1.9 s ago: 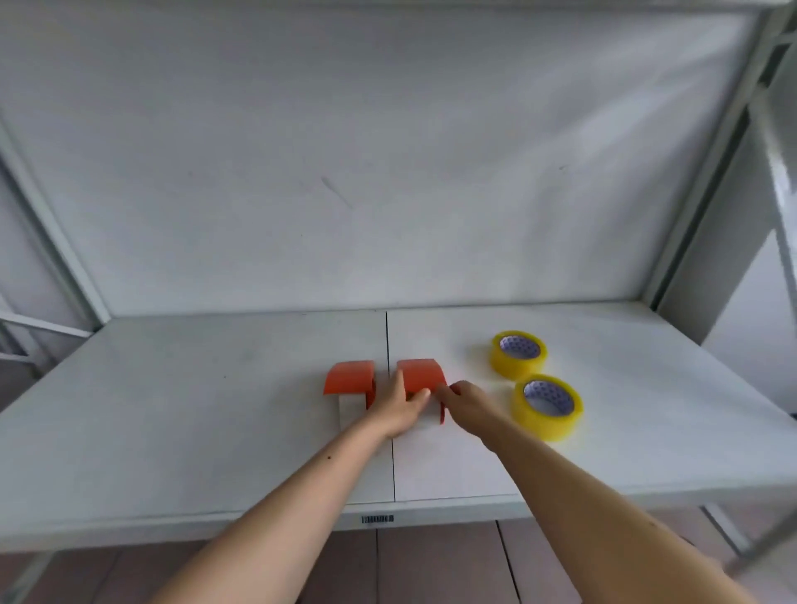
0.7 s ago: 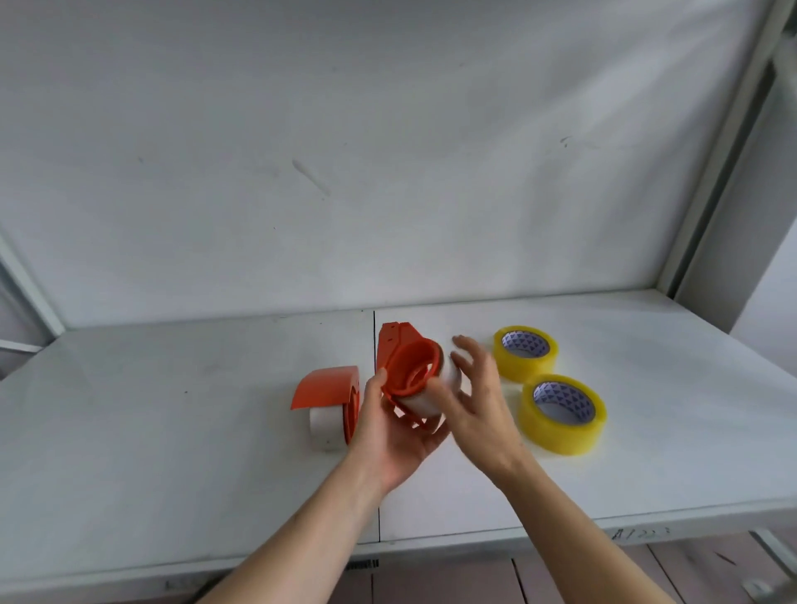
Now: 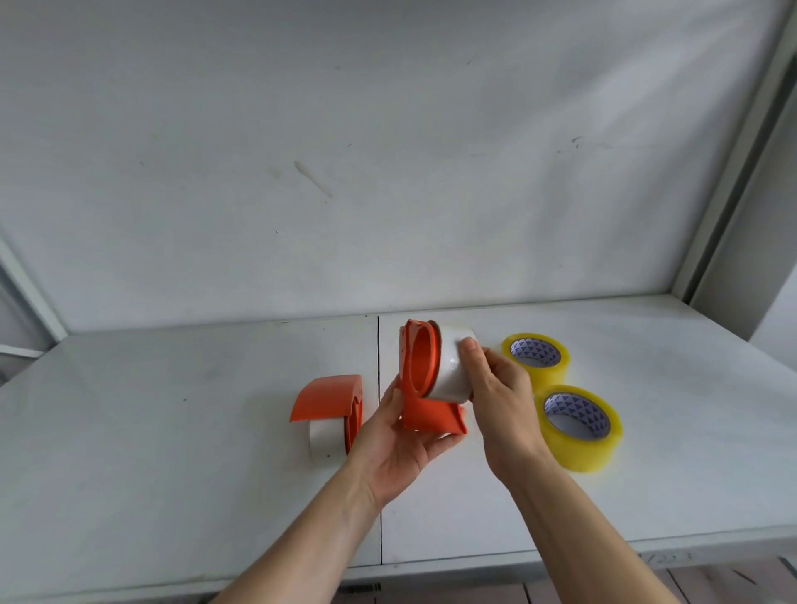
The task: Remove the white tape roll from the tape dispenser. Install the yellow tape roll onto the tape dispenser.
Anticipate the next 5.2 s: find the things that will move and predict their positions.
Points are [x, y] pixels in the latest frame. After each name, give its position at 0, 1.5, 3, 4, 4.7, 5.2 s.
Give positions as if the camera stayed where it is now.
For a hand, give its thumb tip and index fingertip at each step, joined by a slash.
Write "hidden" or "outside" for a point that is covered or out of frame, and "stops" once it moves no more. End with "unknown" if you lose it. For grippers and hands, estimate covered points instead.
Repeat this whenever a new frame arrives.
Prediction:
orange tape dispenser: [423, 384] [415, 399] [432, 431] [437, 453] [433, 459] [435, 461]
white tape roll: [453, 362] [459, 364] [470, 355] stops
yellow tape roll: [578, 426] [578, 426] [535, 402] [436, 390] [438, 409] [438, 411]
left hand: [414, 384]/[429, 370] [391, 347]/[398, 364] [412, 365]/[421, 384] [416, 344]/[430, 385] [423, 363]/[426, 385] [418, 369]/[424, 385]
right hand: [466, 337]/[446, 363] [463, 339]/[465, 346] [523, 410]/[530, 407] [443, 375]/[439, 371] [471, 348]/[469, 375] [476, 372]/[473, 389]

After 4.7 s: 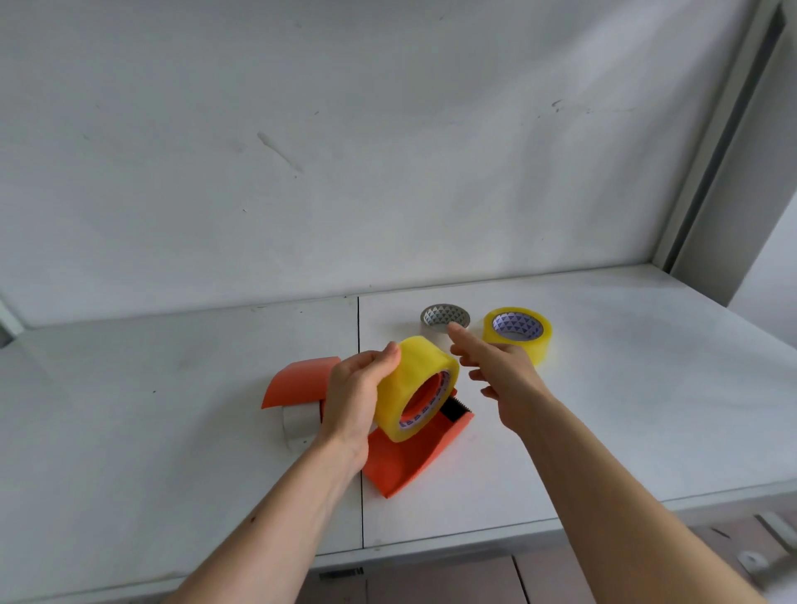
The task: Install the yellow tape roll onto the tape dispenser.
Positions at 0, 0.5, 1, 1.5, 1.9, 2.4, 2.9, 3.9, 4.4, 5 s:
orange tape dispenser: [415, 438] [416, 441] [420, 438] [424, 434] [420, 437] [417, 439] [433, 445] [423, 439] [423, 349] [418, 336]
yellow tape roll: [417, 387] [418, 390] [422, 393] [406, 420] [402, 426] [401, 424] [411, 430] [389, 422] [385, 366] [397, 360]
left hand: [400, 341]/[405, 364] [395, 347]/[402, 364] [418, 344]/[412, 343] [391, 370]/[410, 370] [421, 379]/[403, 363] [419, 376]/[406, 375] [455, 393]/[410, 403] [410, 364]/[377, 392] [335, 313]/[354, 351] [348, 322]/[381, 339]
right hand: [451, 323]/[450, 351] [457, 348]/[455, 366] [457, 377]/[466, 397] [461, 392]/[455, 420] [460, 402]/[460, 430] [475, 422]/[476, 447] [487, 388]/[492, 417] [544, 359]/[535, 377] [467, 378]/[467, 370] [444, 363]/[433, 367]

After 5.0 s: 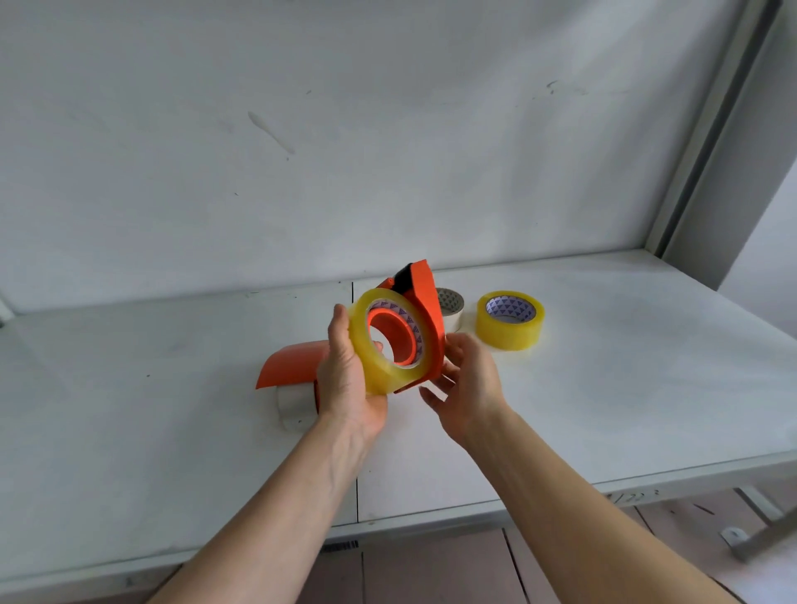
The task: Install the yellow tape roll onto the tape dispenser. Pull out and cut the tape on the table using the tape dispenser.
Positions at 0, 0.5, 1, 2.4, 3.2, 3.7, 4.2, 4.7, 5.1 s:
orange tape dispenser: [411, 316] [423, 318] [425, 331] [395, 342] [388, 340] [384, 339] [386, 349] [381, 353] [381, 362]
yellow tape roll: [391, 340] [418, 351] [439, 363] [417, 355] [411, 352] [411, 349] [415, 359] [407, 368] [416, 373]
left hand: [341, 302]/[375, 319] [366, 336]/[407, 343] [390, 355]/[404, 382] [413, 486]/[390, 414] [413, 489]/[391, 403] stops
right hand: [437, 343]/[426, 346] [452, 316]/[422, 318] [436, 321]/[437, 313] [376, 312]/[382, 281] [372, 328]/[395, 323] [378, 338]/[394, 319] [385, 347]/[400, 321] [381, 342]/[403, 330] [391, 349]/[416, 341]

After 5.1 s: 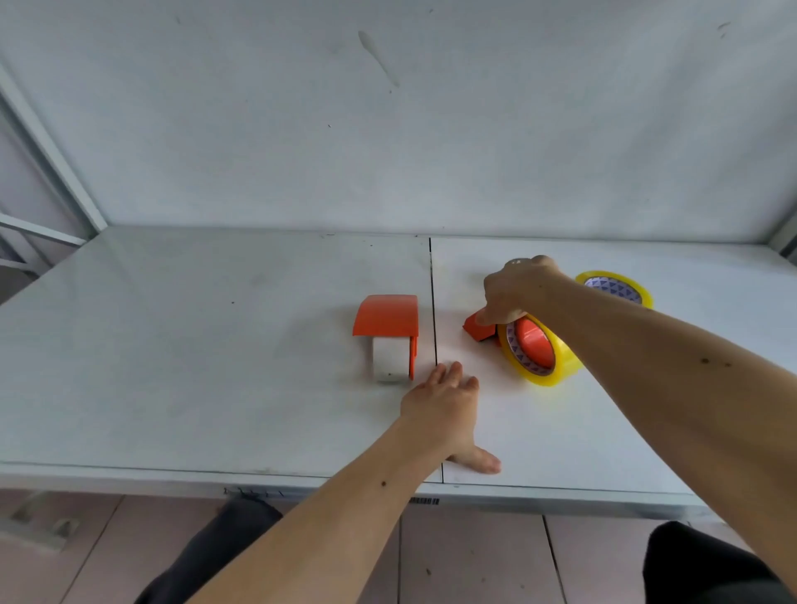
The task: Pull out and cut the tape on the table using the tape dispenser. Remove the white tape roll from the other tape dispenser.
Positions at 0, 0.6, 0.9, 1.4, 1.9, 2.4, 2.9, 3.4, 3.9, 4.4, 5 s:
orange tape dispenser: [517, 334] [529, 348] [528, 327] stops
orange tape dispenser: [389, 319] [389, 319] [389, 319] [392, 318] [405, 297] [414, 281] [401, 286] [399, 277] [384, 277] [417, 298] [456, 314]
white tape roll: [391, 359] [391, 359] [391, 359] [391, 356] [395, 331] [426, 330] [444, 308] [457, 281] [421, 284] [499, 260] [533, 256]
yellow tape roll: [539, 350] [554, 373] [577, 357] stops
left hand: [496, 461]/[474, 370] [497, 461]/[473, 371] [498, 417]/[471, 360] [364, 280]/[336, 285] [376, 305]/[380, 299] [367, 282]/[394, 295] [366, 290]/[397, 299] [354, 284]/[360, 298] [410, 277]/[411, 266] [395, 253]/[401, 252] [438, 251]/[444, 253]
right hand: [482, 316]/[511, 312] [489, 322]/[517, 306] [498, 294]/[516, 301] [428, 308]/[429, 343] [441, 306]/[439, 333] [449, 280]/[438, 298] [451, 282]/[444, 273] [475, 247]/[456, 246] [430, 250]/[410, 268] [498, 230]/[490, 247] [538, 264]/[534, 267]

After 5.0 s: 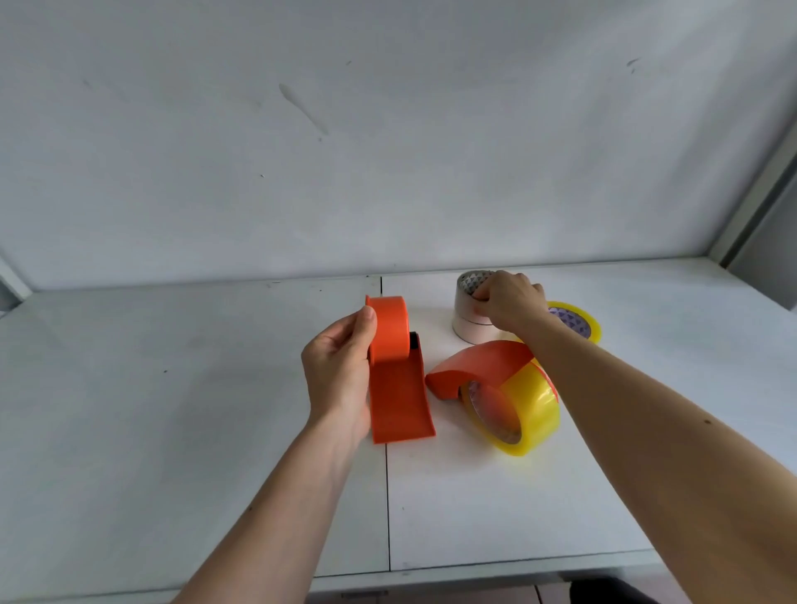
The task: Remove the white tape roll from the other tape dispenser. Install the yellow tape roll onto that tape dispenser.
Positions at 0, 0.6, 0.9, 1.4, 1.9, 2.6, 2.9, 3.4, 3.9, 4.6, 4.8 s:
orange tape dispenser: [397, 370] [401, 380] [401, 384] [391, 402] [353, 410] [341, 447] [344, 447] [336, 465] [341, 458] [334, 473] [331, 472]
yellow tape roll: [573, 324] [550, 337] [557, 328] [494, 257] [392, 355] [337, 377] [339, 387] [330, 404] [332, 402] [312, 454] [306, 454]
left hand: [368, 309]/[375, 310] [375, 316]/[379, 318] [377, 319]/[380, 320] [362, 322]/[373, 329] [325, 332]/[337, 341] [320, 327]/[324, 352] [311, 339]/[310, 366] [315, 328]/[287, 380] [312, 345]/[315, 372] [327, 370]/[291, 419] [325, 393]/[300, 412]
right hand: [484, 303]/[481, 306] [521, 342]/[552, 330] [550, 329]/[559, 316] [496, 255]/[507, 240] [401, 332]/[405, 335] [352, 347]/[354, 385] [378, 330]/[389, 345] [377, 352]/[380, 369] [407, 373]/[396, 390] [395, 398]/[389, 424] [389, 407]/[385, 430]

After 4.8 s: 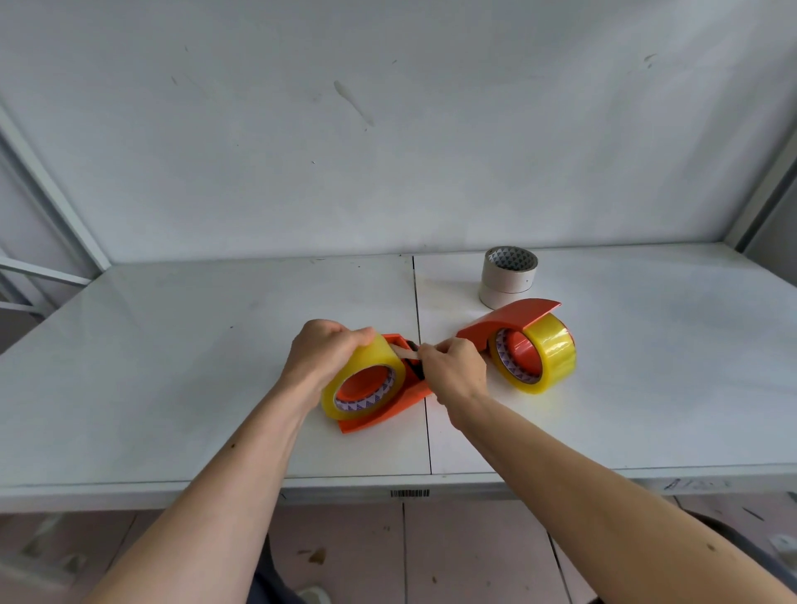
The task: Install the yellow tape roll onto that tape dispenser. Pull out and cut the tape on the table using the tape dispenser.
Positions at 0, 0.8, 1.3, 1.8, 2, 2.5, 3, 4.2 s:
orange tape dispenser: [384, 394] [381, 397] [376, 395] [374, 382] [373, 371] [389, 327] [384, 303] [322, 320]
yellow tape roll: [364, 379] [353, 383] [346, 387] [337, 374] [333, 369] [350, 347] [363, 338] [350, 328]
left hand: [379, 329]/[357, 347] [367, 331]/[345, 344] [378, 333]/[334, 356] [358, 308]/[342, 336] [341, 307]/[335, 328] [329, 293]/[331, 325] [339, 301]/[356, 319] [342, 404]/[297, 366]
right hand: [429, 348]/[425, 369] [436, 345]/[439, 359] [437, 342]/[440, 348] [459, 327]/[447, 340] [456, 336]/[443, 343] [401, 312]/[391, 324] [413, 263]/[360, 296] [307, 300]/[326, 286]

